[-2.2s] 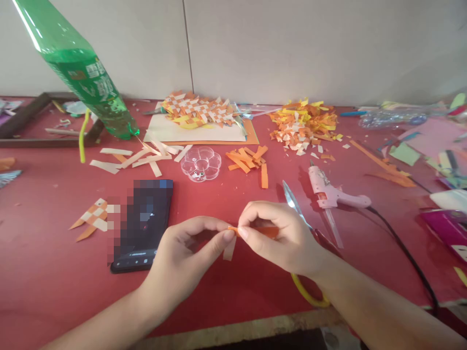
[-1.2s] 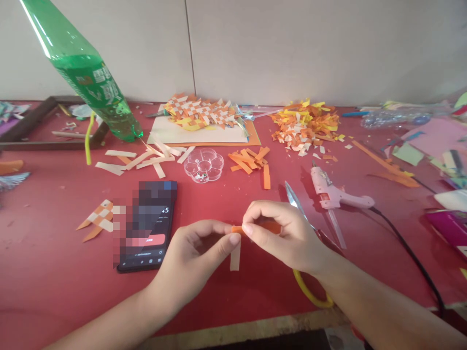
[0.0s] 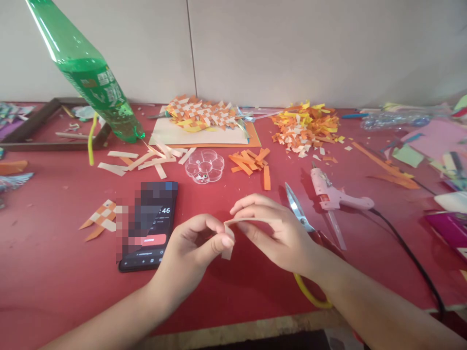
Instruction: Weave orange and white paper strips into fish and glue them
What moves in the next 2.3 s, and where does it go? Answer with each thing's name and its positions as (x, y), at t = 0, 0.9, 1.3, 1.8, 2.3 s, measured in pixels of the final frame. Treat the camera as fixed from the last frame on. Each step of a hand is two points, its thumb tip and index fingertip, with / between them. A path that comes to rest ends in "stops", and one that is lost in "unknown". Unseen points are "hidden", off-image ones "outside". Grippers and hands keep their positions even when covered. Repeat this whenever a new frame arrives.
white paper strip joined to an orange strip: (229, 227) (237, 227) (238, 229) (239, 228) (235, 227)
left hand: (236, 232)/(226, 244) (230, 230)/(225, 221) (181, 199)/(162, 171) (170, 202)/(160, 187) (236, 234)/(225, 216)
right hand: (241, 225)/(230, 226) (239, 230)/(238, 234) (244, 222)/(241, 226) (244, 222)/(241, 226) (241, 224)/(236, 227)

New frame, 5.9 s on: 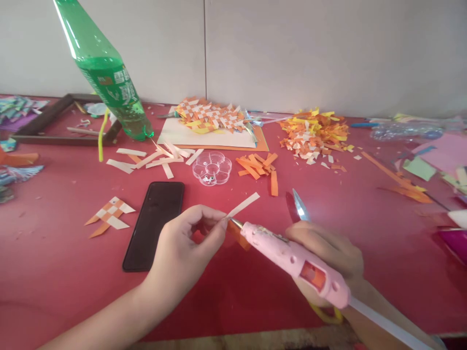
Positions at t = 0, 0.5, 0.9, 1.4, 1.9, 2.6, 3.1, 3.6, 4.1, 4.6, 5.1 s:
white paper strip joined to an orange strip: (228, 218) (225, 218) (228, 222) (230, 221) (228, 219) (229, 219) (236, 228) (237, 229) (237, 232) (236, 231) (241, 227)
folded orange paper strip: hidden hidden hidden hidden (261, 165) (273, 177) (287, 220) (279, 239) (266, 249) (265, 253) (259, 250)
pink hot glue gun: (299, 261) (345, 199) (347, 201) stops
folded orange paper strip: (274, 183) (274, 183) (274, 183) (279, 186) (283, 189) (274, 179) stops
left hand: (221, 223)/(222, 225) (223, 217)/(224, 220) (228, 219)/(226, 221) (227, 220)/(226, 224) (228, 218)/(226, 222) (227, 220)/(226, 223) (231, 230)/(233, 232) (232, 230)/(235, 231) (234, 233)/(240, 232) stops
right hand: (293, 248)/(292, 246) (367, 206)/(347, 190) (317, 198)/(302, 195) (283, 185)/(270, 187) (264, 164)/(261, 164) (274, 164)/(268, 164) (279, 202)/(275, 205) (270, 222)/(265, 230) (258, 229)/(251, 238) (260, 232)/(250, 240) (253, 228)/(269, 196)

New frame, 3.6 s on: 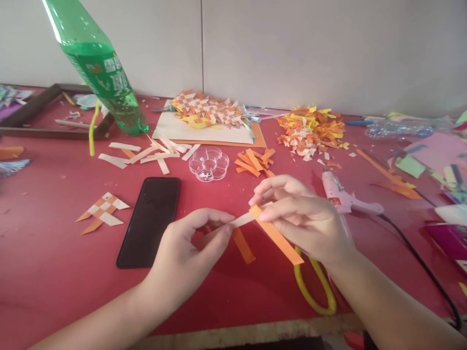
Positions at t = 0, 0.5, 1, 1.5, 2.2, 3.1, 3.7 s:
folded orange paper strip: (276, 234) (262, 244) (261, 248) (255, 245) (255, 245) (251, 238) (247, 234)
right hand: (267, 217)/(262, 225) (255, 224)/(248, 233) (256, 228)/(246, 235) (250, 223)/(266, 191) (243, 221)/(256, 196) (245, 227)/(250, 196) (246, 228)/(243, 221)

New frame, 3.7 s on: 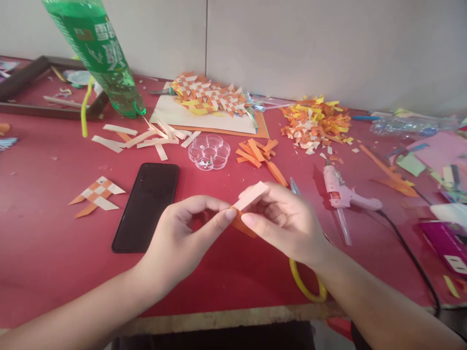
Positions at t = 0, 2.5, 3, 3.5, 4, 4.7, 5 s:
white paper strip joined to an orange strip: (239, 207) (223, 202) (222, 205) (221, 205) (224, 207) (231, 209) (227, 204)
folded orange paper strip: (247, 223) (242, 188) (241, 191) (241, 190) (244, 192) (248, 194) (245, 190)
pink hot glue gun: (341, 193) hidden (322, 264) (324, 262) (335, 237) (338, 185) (335, 188)
left hand: (234, 211)/(232, 218) (232, 206)/(214, 176) (228, 210)/(213, 178) (228, 209)/(213, 179) (229, 208)/(215, 183) (226, 207)/(231, 201) (224, 203)/(227, 199)

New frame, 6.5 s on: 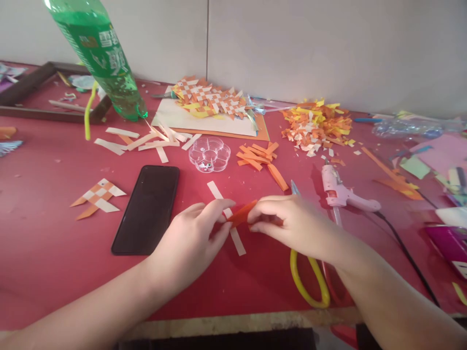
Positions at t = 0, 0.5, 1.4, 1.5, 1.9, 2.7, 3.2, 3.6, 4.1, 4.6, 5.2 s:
folded orange paper strip: (244, 212) (244, 210) (241, 206) (241, 206) (243, 206) (240, 203) (237, 206) stops
folded orange paper strip: (247, 216) (252, 226) (236, 216) (235, 217) (261, 197) (240, 223) (237, 220) stops
left hand: (223, 223)/(232, 208) (216, 229)/(230, 225) (217, 224)/(223, 226) (217, 224)/(221, 226) (214, 220)/(229, 216) (228, 223)/(233, 228) (218, 222)/(229, 223) (216, 229)/(225, 227) (218, 228)/(228, 226) (223, 227)/(231, 225) (221, 230)/(230, 229)
right hand: (254, 223)/(252, 227) (262, 228)/(252, 229) (250, 222)/(245, 228) (246, 224)/(243, 230) (272, 192)/(260, 194) (245, 232)/(246, 228) (244, 221)/(239, 227) (246, 219)/(239, 224) (247, 220)/(239, 225) (246, 220)/(238, 226) (245, 220)/(239, 229)

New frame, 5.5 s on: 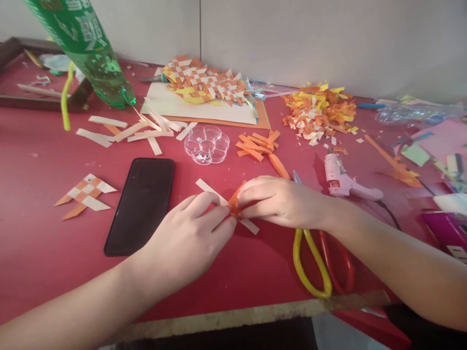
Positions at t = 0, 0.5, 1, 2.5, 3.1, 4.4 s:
white paper strip joined to an orange strip: (229, 206) (229, 206) (229, 206) (230, 206) (233, 210) (245, 233)
folded orange paper strip: (235, 200) (236, 199) (237, 199) (242, 195) (243, 199) (243, 253)
folded orange paper strip: (238, 213) (238, 213) (241, 210) (244, 208) (245, 214) (262, 246)
left hand: (222, 226)/(231, 222) (222, 229)/(230, 225) (218, 227)/(233, 222) (222, 236)/(242, 216) (226, 218)/(235, 224) (236, 234)/(243, 234)
right hand: (248, 215)/(240, 221) (248, 217)/(241, 221) (250, 215)/(243, 215) (253, 209)/(244, 211) (252, 211)/(246, 213) (261, 229)/(255, 225)

